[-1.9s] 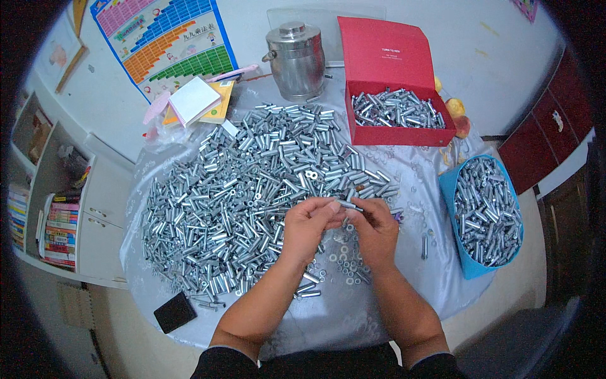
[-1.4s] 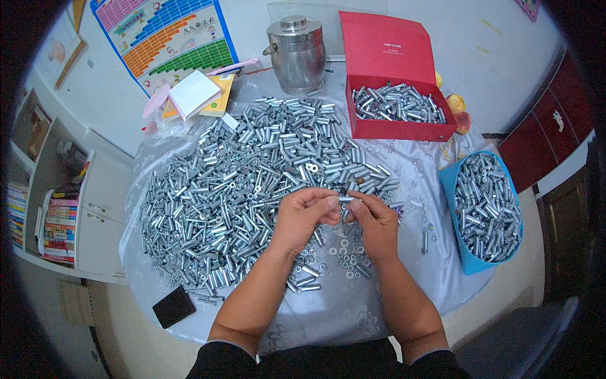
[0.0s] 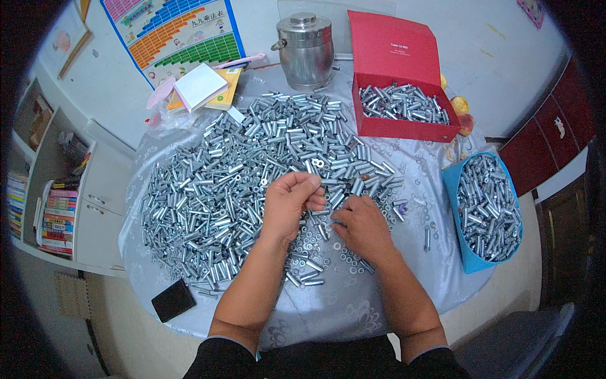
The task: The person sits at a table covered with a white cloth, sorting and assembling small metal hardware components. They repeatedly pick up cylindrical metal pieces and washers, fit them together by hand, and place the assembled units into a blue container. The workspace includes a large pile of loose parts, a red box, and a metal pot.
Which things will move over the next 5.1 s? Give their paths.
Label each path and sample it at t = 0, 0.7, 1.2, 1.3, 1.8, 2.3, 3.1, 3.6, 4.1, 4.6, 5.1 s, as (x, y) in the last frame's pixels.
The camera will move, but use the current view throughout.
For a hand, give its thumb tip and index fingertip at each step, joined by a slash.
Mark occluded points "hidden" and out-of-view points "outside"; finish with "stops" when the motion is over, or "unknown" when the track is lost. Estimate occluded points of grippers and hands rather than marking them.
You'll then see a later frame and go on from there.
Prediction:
silver sleeve anchor bolt: (327, 184) (343, 193) (344, 195) (344, 195) (346, 195) (328, 182) (330, 183) (329, 183) (330, 182) (341, 189) (345, 192)
right hand: (339, 228)/(339, 220) (364, 196)/(361, 198) (367, 197)/(363, 194) (366, 198)/(363, 194) (359, 202)/(360, 194) (354, 226)/(355, 219) (348, 219)/(349, 214) (357, 207)/(356, 206) (342, 221)/(345, 217) (369, 191)/(366, 193) (365, 194)/(362, 194)

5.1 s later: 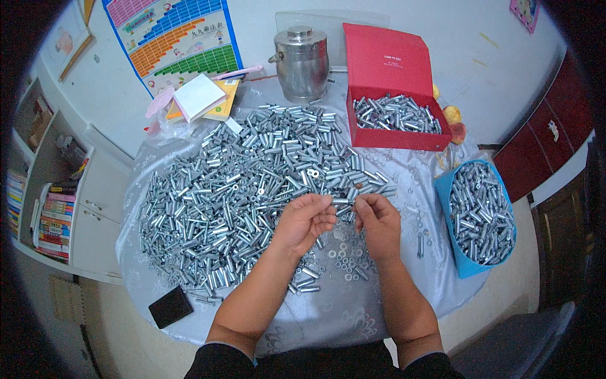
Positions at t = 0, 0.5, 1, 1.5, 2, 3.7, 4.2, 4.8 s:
silver sleeve anchor bolt: (339, 201) (338, 199) (331, 196) (339, 201) (343, 205) (345, 205) (345, 203) (355, 214)
right hand: (358, 203)/(355, 202) (359, 206)/(359, 200) (347, 242)/(351, 235) (358, 215)/(364, 208) (360, 214)/(363, 203) (360, 207)/(358, 214) (358, 207)/(358, 212) (370, 213)/(367, 213)

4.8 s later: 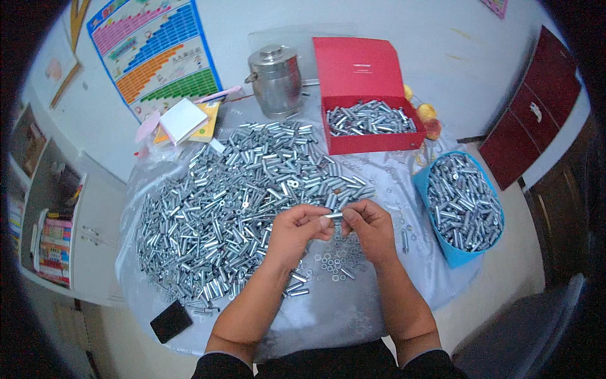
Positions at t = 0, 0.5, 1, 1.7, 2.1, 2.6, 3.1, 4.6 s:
silver sleeve anchor bolt: (333, 216) (401, 234) (442, 228) hidden hidden hidden hidden hidden
silver threaded bolt: hidden hidden hidden hidden hidden hidden (294, 225) (304, 235)
small hex nut: (344, 215) (407, 237) hidden hidden hidden hidden hidden hidden
left hand: (326, 219)/(328, 212) (388, 230)/(392, 226) (436, 227)/(438, 221) (362, 233)/(359, 224) (272, 226)/(277, 218) (276, 230)/(278, 223) (289, 228)/(287, 225) (300, 247)/(302, 232)
right hand: (347, 213)/(345, 214) (406, 244)/(406, 233) (451, 233)/(448, 231) (387, 223)/(387, 214) (324, 215)/(319, 208) (318, 224)/(316, 217) (318, 230)/(316, 213) (329, 222)/(321, 218)

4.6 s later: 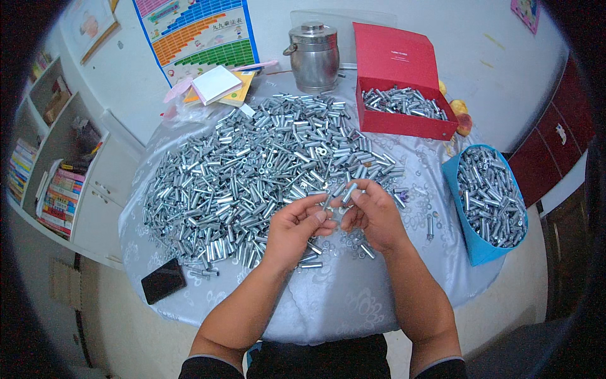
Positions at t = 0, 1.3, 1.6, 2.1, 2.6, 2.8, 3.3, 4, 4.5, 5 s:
silver metal sleeve: (349, 193) (350, 192) (338, 204) (330, 209) (330, 205) (321, 198) (326, 201) (329, 208) stops
left hand: (322, 213)/(326, 198) (325, 218)/(330, 208) (324, 217)/(329, 209) (320, 214)/(327, 205) (318, 209)/(322, 203) (310, 204)/(315, 199) (314, 204)/(318, 201) (314, 208)/(322, 209) stops
right hand: (357, 190)/(348, 187) (358, 188)/(351, 188) (347, 200)/(342, 197) (342, 205)/(338, 199) (349, 203)/(348, 204) (348, 215)/(349, 207) (350, 214)/(351, 208) (350, 200)/(345, 200) (348, 199)/(340, 202) (346, 205)/(343, 195)

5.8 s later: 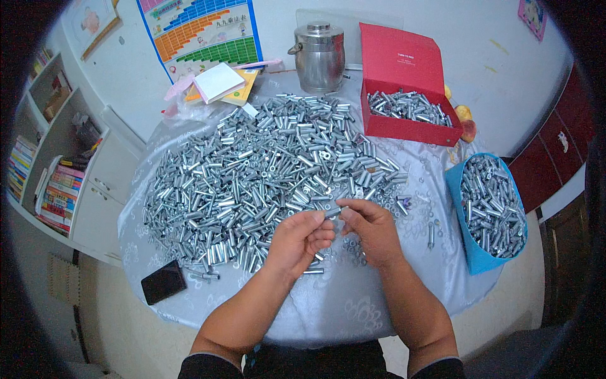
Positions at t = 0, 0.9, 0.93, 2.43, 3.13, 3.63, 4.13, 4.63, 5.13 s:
silver metal sleeve: (331, 212) (321, 204) (322, 205) (320, 203) (334, 215) stops
silver threaded bolt: (331, 212) (324, 203) (325, 204) (323, 202) (336, 215) stops
left hand: (316, 215)/(324, 217) (307, 208)/(313, 209) (307, 209)/(314, 210) (305, 206)/(311, 208) (316, 215)/(325, 219) stops
right hand: (345, 213)/(338, 204) (353, 234)/(352, 227) (353, 226)/(354, 220) (338, 241)/(340, 235) (354, 207)/(352, 212) (358, 204)/(354, 201) (355, 212)/(354, 203) (350, 216)/(352, 204) (348, 218)/(349, 207)

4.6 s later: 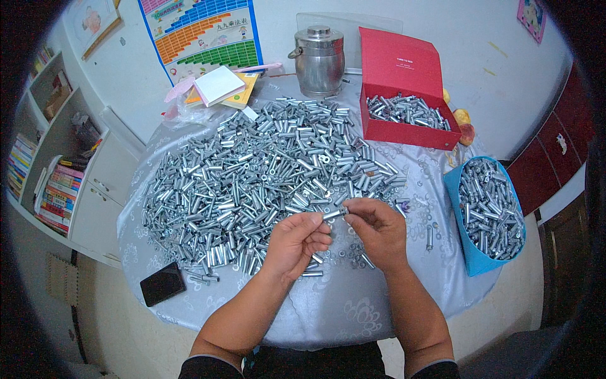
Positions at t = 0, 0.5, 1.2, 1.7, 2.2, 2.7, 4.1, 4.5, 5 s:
silver metal sleeve: (331, 216) (333, 217) (331, 217) (333, 216) (333, 216) (335, 218) (444, 252) (465, 259) (487, 239)
silver threaded bolt: (332, 216) (334, 217) (332, 217) (334, 216) (334, 216) (335, 218) (444, 252) (466, 261) (487, 241)
small hex nut: (346, 211) (347, 215) (345, 215) (347, 214) (347, 214) (347, 217) hidden (472, 266) (493, 246)
left hand: (313, 216)/(321, 221) (315, 217)/(323, 221) (315, 216)/(322, 219) (321, 221)/(325, 213) (322, 223)/(325, 212) (323, 223)/(327, 214) (435, 249)/(439, 244) (458, 255)/(461, 251) (477, 240)/(481, 232)
right hand: (349, 220)/(351, 207) (347, 222)/(348, 211) (346, 220)/(348, 213) (349, 212)/(346, 214) (350, 213)/(347, 213) (348, 218)/(347, 217) (445, 262)/(448, 251) (465, 269)/(468, 260) (490, 253)/(494, 245)

